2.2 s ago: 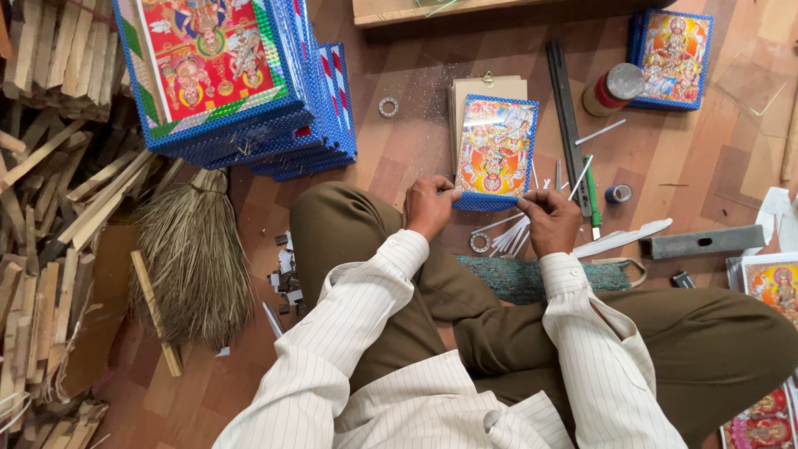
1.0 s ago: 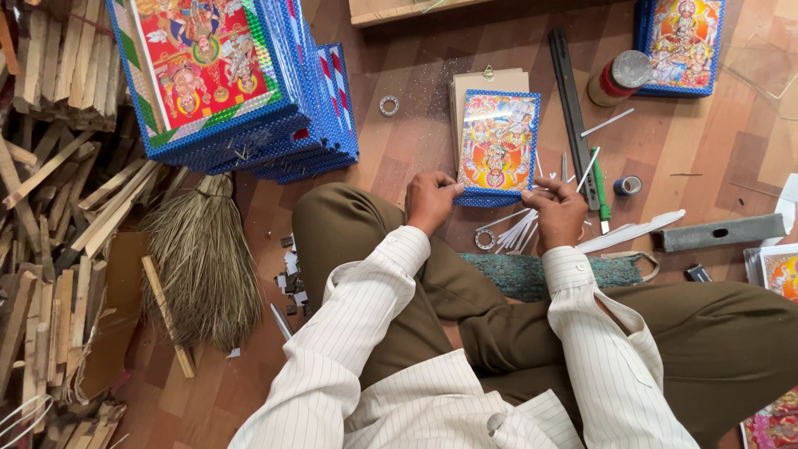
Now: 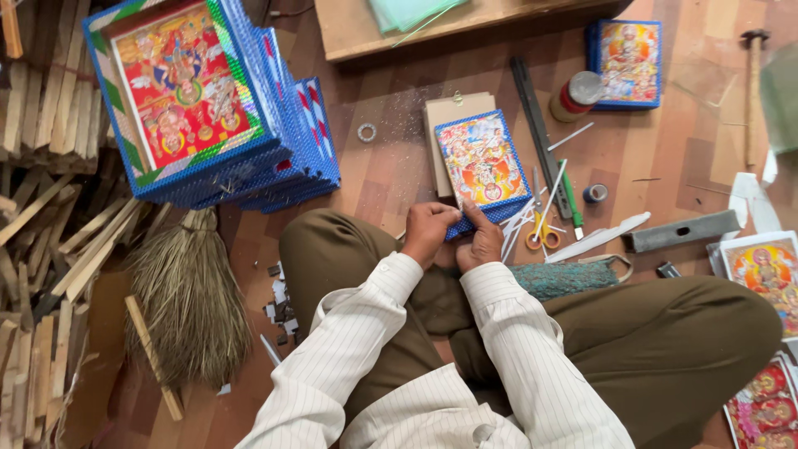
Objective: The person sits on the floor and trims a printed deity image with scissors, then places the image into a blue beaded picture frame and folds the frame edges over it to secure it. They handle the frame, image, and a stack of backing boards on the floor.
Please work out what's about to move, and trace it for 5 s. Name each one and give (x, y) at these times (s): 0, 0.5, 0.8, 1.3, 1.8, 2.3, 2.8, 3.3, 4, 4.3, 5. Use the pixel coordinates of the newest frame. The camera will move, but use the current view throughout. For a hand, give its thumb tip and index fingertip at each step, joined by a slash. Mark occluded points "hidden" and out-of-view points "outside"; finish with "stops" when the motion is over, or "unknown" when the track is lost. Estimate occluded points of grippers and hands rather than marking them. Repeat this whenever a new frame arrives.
small blue-edged deity picture frame: (483, 168) (493, 197) (478, 198) (501, 204) (487, 198) (487, 198) (496, 198) (501, 195) (499, 191) stops
left hand: (458, 210)/(461, 212) (468, 203)/(457, 195) (473, 213)/(459, 185) (489, 205)/(483, 203) (480, 201)/(464, 175) (452, 192)/(450, 192) (454, 194)/(452, 195) (462, 189)/(461, 191) (462, 185)/(460, 189) (465, 183)/(462, 187) (469, 181)/(466, 185)
right hand: (466, 195)/(468, 192) (518, 214)/(519, 202) (515, 201)/(507, 201) (506, 220)/(510, 201) (496, 200)/(504, 196) (507, 196)/(504, 174) (551, 212)/(558, 207) (557, 214)/(566, 219) (566, 185)/(562, 185) (526, 174)/(536, 169) (516, 176)/(527, 167)

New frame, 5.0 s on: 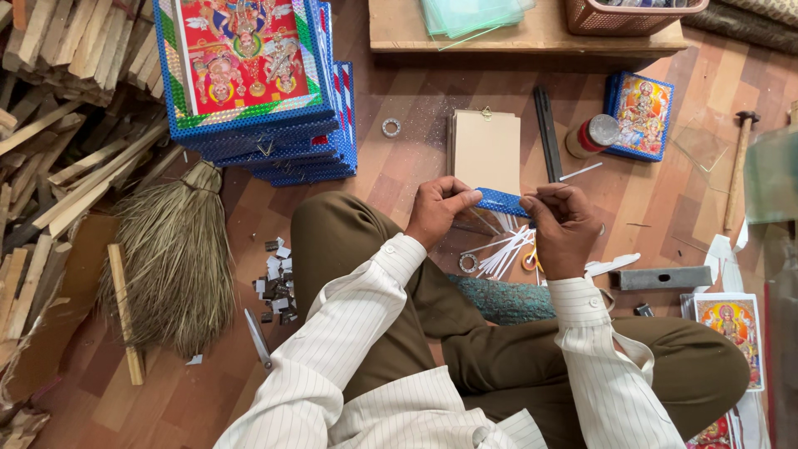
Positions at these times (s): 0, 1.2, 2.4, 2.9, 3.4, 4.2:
right hand: (525, 198)/(536, 191) (527, 200)/(528, 195) (527, 199)/(529, 193) (524, 184)/(522, 179) (528, 195)/(530, 193) (518, 196)/(520, 191)

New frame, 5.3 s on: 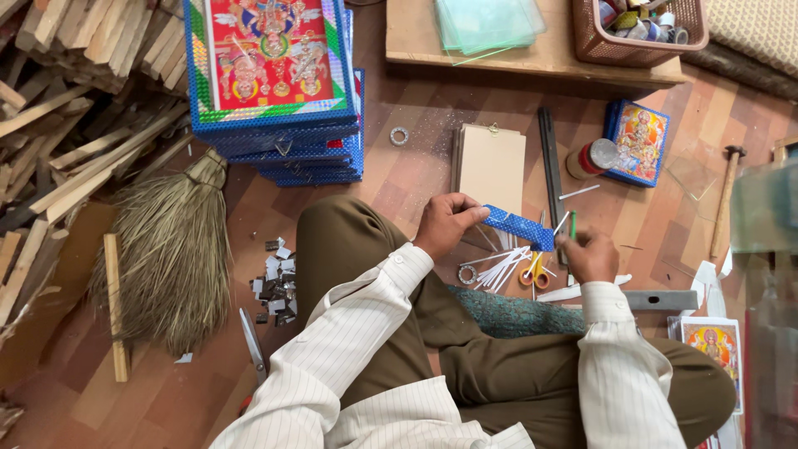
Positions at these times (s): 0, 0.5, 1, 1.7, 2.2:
small blue-edged deity picture frame: (515, 228) (495, 232) (495, 239) (503, 228) (494, 224)
left hand: (484, 211)/(480, 213) (487, 227)/(482, 227) (486, 225)/(476, 230) (482, 211)/(471, 210) (484, 212)/(481, 213)
right hand: (558, 233)/(569, 230) (511, 235)/(513, 239) (506, 235)/(508, 240) (513, 223)/(542, 206) (504, 231)/(505, 223)

